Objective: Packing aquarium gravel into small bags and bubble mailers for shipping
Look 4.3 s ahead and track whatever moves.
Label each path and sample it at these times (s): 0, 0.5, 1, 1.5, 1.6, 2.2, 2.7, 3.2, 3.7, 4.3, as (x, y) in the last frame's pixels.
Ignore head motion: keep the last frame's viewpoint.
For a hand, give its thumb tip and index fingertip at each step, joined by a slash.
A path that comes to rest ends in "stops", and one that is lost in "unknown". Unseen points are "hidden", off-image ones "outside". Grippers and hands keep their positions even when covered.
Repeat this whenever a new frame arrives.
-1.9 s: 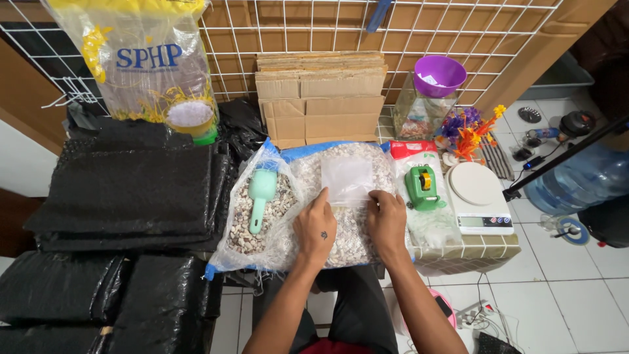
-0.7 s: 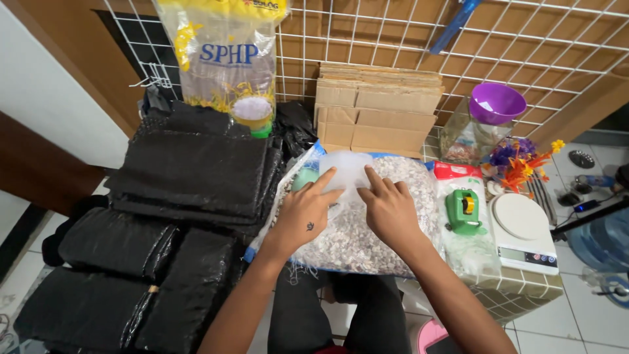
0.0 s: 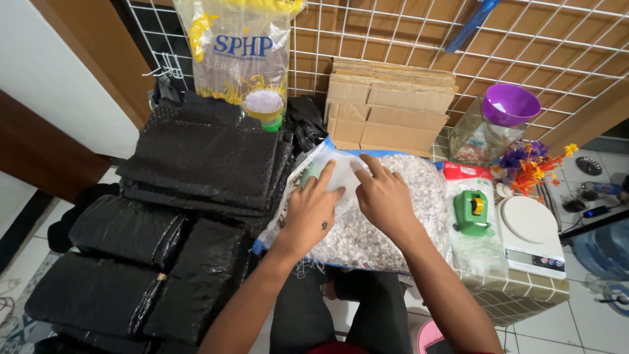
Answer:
small clear plastic bag: (343, 173) (319, 165) (320, 157) (309, 145) (310, 145) (316, 145) (319, 149) (326, 162) (325, 171) (328, 159)
mint green plastic scoop: (311, 175) (311, 175) (315, 186) (329, 170) (324, 173) (328, 188) (364, 177) (398, 149) (340, 151) (331, 197)
left hand: (330, 204)/(343, 193) (296, 170)/(302, 157) (297, 163)/(304, 143) (283, 150)/(291, 131) (287, 151)/(293, 131) (295, 153)/(302, 136) (298, 153)/(306, 142) (307, 161)/(312, 155) (319, 169)/(321, 157) (310, 160)/(313, 147)
right hand: (366, 187)/(354, 172) (349, 175)/(355, 172) (309, 208)/(305, 201) (330, 187)/(323, 170) (326, 189)/(319, 174) (341, 173)/(342, 183) (386, 161)/(387, 175) (425, 136)/(423, 148) (350, 140)/(348, 134) (334, 193)/(343, 199)

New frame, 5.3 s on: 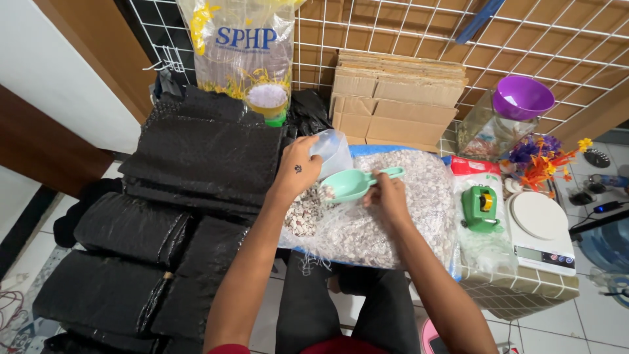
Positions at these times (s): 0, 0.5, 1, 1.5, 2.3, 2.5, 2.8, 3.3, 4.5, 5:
mint green plastic scoop: (352, 184) (382, 155) (349, 141) (335, 188) (327, 195) (331, 194) (352, 186) (371, 154) (323, 198) (323, 193)
right hand: (374, 169)/(371, 183) (411, 147)/(406, 158) (359, 133)/(359, 132) (339, 191)/(337, 180) (339, 182)/(338, 194) (346, 177)/(347, 187) (375, 171)/(376, 182) (400, 142)/(394, 153) (326, 208)/(324, 197) (338, 181)/(337, 190)

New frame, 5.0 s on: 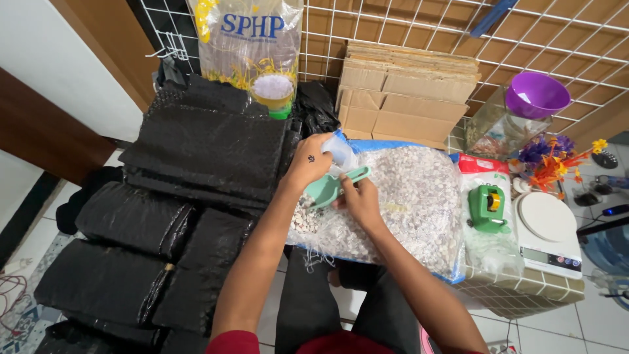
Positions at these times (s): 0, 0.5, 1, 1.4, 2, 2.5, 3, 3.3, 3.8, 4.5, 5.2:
small clear plastic bag: (340, 154) (336, 153) (328, 150) (328, 155) (336, 153) (334, 150) (334, 150) (333, 150) (327, 150) (335, 151) (334, 153)
mint green plastic scoop: (328, 188) (347, 184) (370, 148) (346, 150) (344, 184) (350, 170) (340, 180) (347, 181) (373, 148) (344, 187) (345, 187)
right hand: (344, 177)/(342, 186) (371, 170)/(365, 183) (400, 140)/(393, 149) (355, 147)/(356, 138) (345, 197)/(345, 185) (345, 182)/(353, 172) (354, 167)/(354, 178) (366, 167)/(361, 181) (402, 136)/(396, 147) (358, 175)/(355, 187) (351, 187)/(352, 179)

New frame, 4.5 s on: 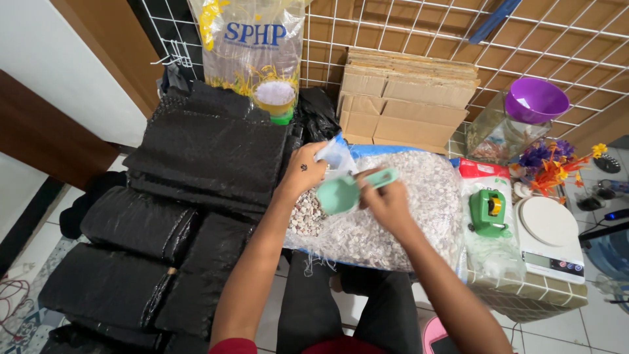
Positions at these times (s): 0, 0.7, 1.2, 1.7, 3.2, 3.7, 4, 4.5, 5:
mint green plastic scoop: (345, 192) (346, 192) (335, 191) (349, 185) (338, 191) (327, 190) (344, 186) (372, 148) (376, 153)
right hand: (360, 180)/(356, 192) (352, 192)/(354, 184) (350, 179)/(350, 190) (372, 174)/(367, 186) (350, 180)/(353, 193) (346, 175)/(343, 189) (368, 172)/(364, 185) (400, 135)/(392, 145) (404, 143)/(399, 145)

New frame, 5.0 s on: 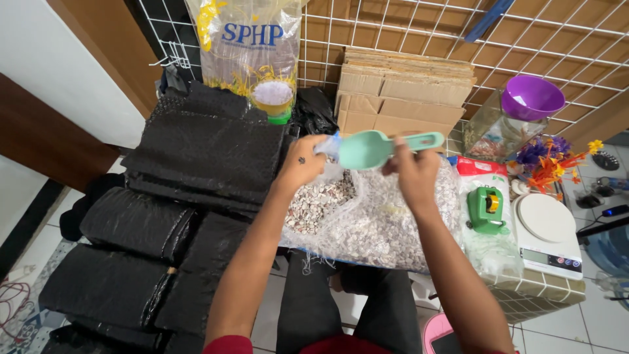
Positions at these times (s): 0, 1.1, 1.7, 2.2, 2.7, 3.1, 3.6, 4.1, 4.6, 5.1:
small clear plastic bag: (330, 152) (343, 149) (342, 155) (338, 160) (337, 142) (361, 146) (416, 181) (482, 191) (547, 203) (567, 215)
mint green plastic scoop: (371, 149) (329, 185) (373, 176) (369, 148) (367, 173) (337, 188) stops
left hand: (326, 159)/(329, 140) (333, 146)/(339, 130) (333, 158)/(338, 142) (330, 163)/(336, 148) (323, 140)/(332, 120) (345, 148)/(358, 126) (396, 166)/(414, 173) (462, 175)/(483, 173) (521, 190)/(545, 185) (543, 199)/(563, 195)
right hand: (400, 140)/(395, 142) (342, 171)/(342, 185) (403, 161)/(400, 174) (386, 141)/(383, 145) (391, 164)/(393, 168) (388, 158)/(402, 152) (431, 187)/(429, 164) (499, 194)/(501, 177) (571, 264)/(566, 259) (565, 275)/(555, 263)

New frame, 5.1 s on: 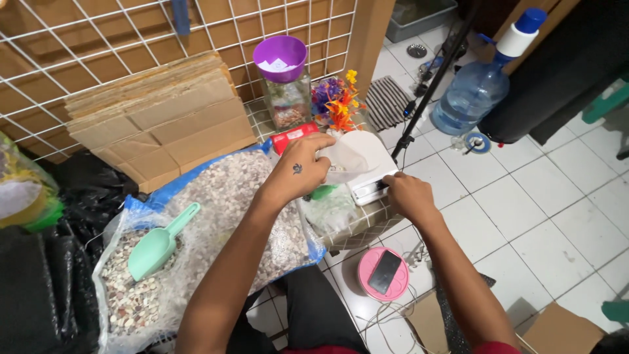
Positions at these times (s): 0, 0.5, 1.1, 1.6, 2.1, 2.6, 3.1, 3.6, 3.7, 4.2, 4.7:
small clear plastic bag: (343, 160) (366, 163) (373, 157) (374, 148) (375, 151) (376, 145) (359, 142) (368, 141) stops
mint green plastic scoop: (157, 248) (157, 248) (157, 248) (157, 248) (157, 248) (157, 248) (157, 248) (185, 221) (173, 233) (173, 231) (256, 186)
left hand: (318, 158)/(334, 143) (342, 160)/(359, 143) (356, 145)/(373, 140) (358, 138)/(366, 130) (367, 131)/(372, 128) (370, 131)/(371, 125) (342, 140)/(345, 125) (179, 223)/(177, 202) (158, 244)/(158, 218) (154, 268)/(135, 230) (251, 223)/(223, 171)
right hand: (393, 191)/(384, 183) (392, 149)/(396, 136) (398, 147)/(383, 150) (392, 133)/(378, 132) (381, 132)/(372, 132) (383, 128)/(377, 126) (363, 128)/(360, 122) (232, 209)/(223, 199) (214, 218)/(201, 205) (200, 219)/(185, 207) (288, 172)/(288, 131)

